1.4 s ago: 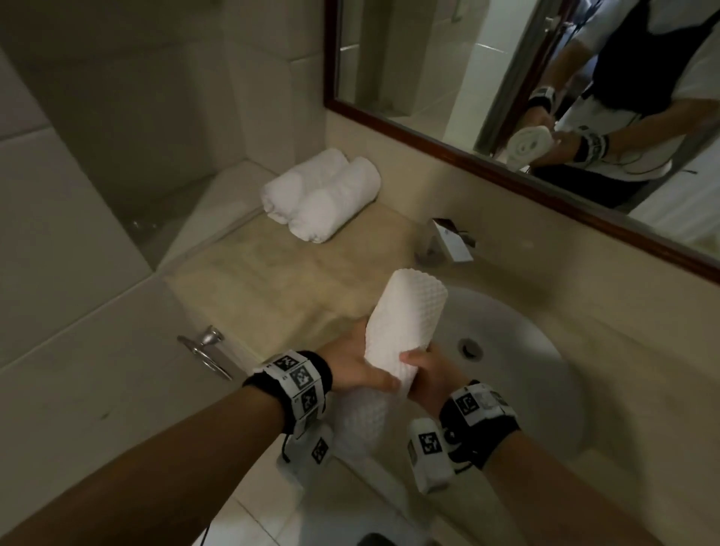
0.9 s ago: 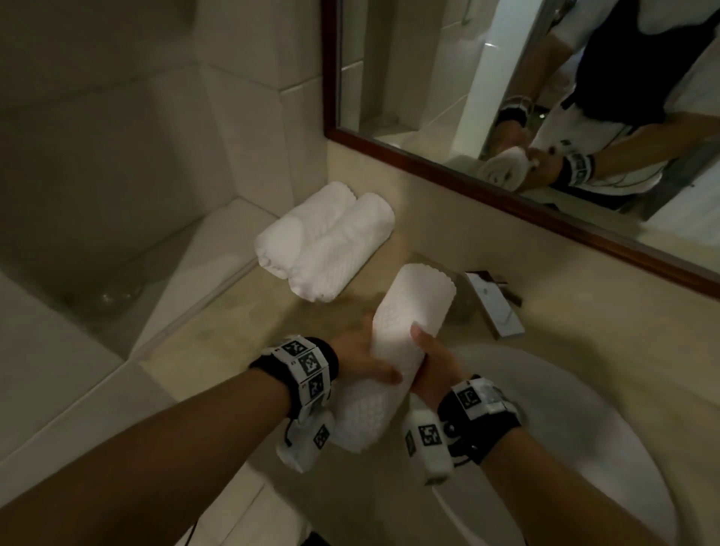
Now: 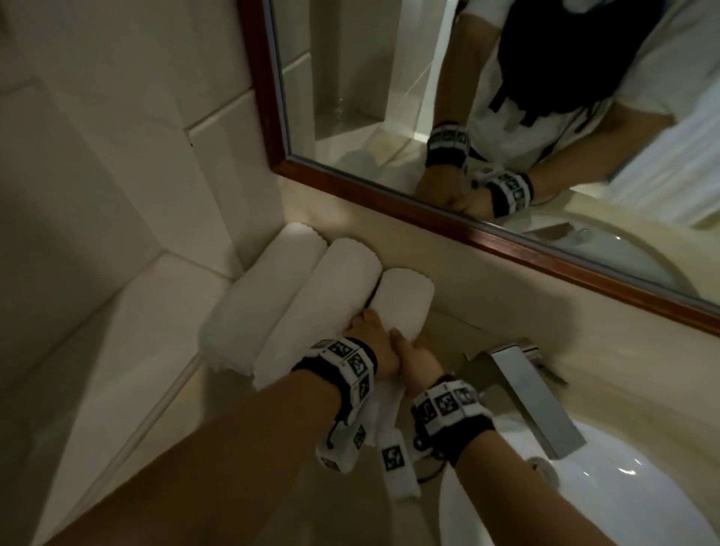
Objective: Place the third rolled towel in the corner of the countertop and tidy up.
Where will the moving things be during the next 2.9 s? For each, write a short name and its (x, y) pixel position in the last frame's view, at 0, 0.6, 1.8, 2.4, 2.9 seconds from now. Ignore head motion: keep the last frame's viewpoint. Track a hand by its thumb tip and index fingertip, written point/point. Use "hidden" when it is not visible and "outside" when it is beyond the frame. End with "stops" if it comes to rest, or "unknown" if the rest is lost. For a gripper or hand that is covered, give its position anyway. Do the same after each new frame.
rolled white towel: (389, 347) (377, 349) (373, 346) (370, 338) (369, 341)
left hand: (394, 345)/(360, 302) (322, 307)/(316, 267) (278, 325)/(272, 271) (285, 410)/(319, 332) (281, 408)/(302, 320)
right hand: (392, 327)/(394, 348) (382, 330)/(413, 324) (336, 361)/(378, 310) (318, 417)/(323, 339) (313, 432)/(336, 342)

